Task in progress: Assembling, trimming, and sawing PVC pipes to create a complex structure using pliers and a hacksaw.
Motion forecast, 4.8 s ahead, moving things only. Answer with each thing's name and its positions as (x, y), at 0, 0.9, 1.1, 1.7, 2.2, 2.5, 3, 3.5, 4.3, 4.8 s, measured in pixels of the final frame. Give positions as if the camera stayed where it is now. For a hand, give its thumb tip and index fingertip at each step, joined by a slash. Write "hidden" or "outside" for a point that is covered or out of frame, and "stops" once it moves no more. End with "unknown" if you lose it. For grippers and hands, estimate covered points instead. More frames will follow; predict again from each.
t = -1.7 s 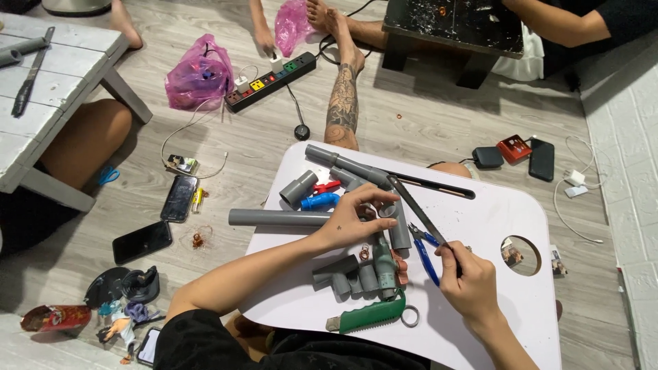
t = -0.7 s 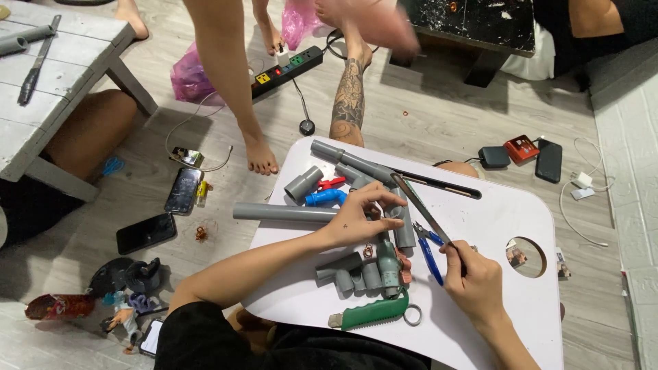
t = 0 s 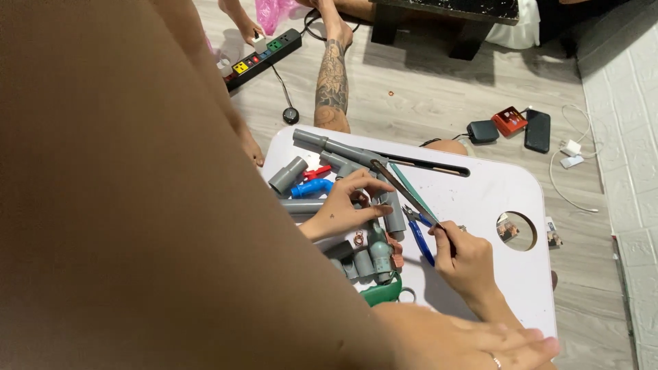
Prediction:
small gray PVC ring: (370, 197) (370, 192) (366, 189) (363, 190) (363, 190) (361, 190) (362, 188) (363, 179) (359, 163) (365, 164)
left hand: (390, 210)/(391, 189) (389, 202)/(390, 180) (383, 200)/(381, 177) (381, 198)/(376, 185) (375, 200)/(374, 192) (373, 202)/(373, 196) (375, 201)/(374, 193) (370, 191)/(379, 177) (356, 171)/(359, 162) (362, 175)/(354, 168)
right hand: (440, 226)/(433, 234) (436, 219)/(429, 227) (430, 218)/(424, 225) (422, 219)/(421, 226) (424, 226)/(420, 225) (424, 229)/(420, 227) (429, 225)/(428, 221) (428, 222)/(430, 218) (439, 221)/(443, 220) (436, 223)/(440, 220)

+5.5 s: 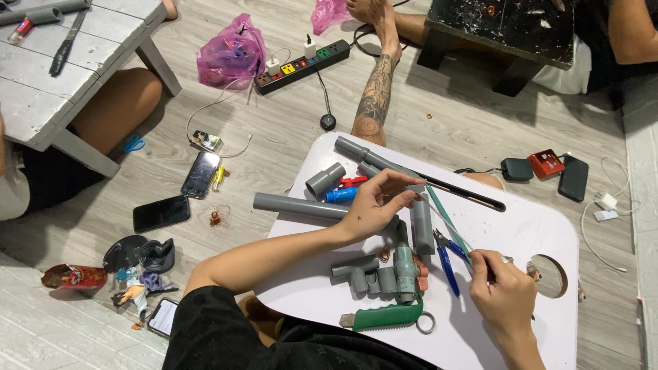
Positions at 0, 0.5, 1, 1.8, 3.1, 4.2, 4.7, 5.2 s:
long metal file with dark handle: (455, 233) (451, 230) (444, 231) (436, 230) (435, 230) (441, 230) stops
right hand: (478, 255)/(475, 254) (473, 255)/(474, 251) (463, 247)/(462, 250) (461, 251)/(446, 264) (446, 254)/(441, 245) (462, 255)/(460, 244) stops

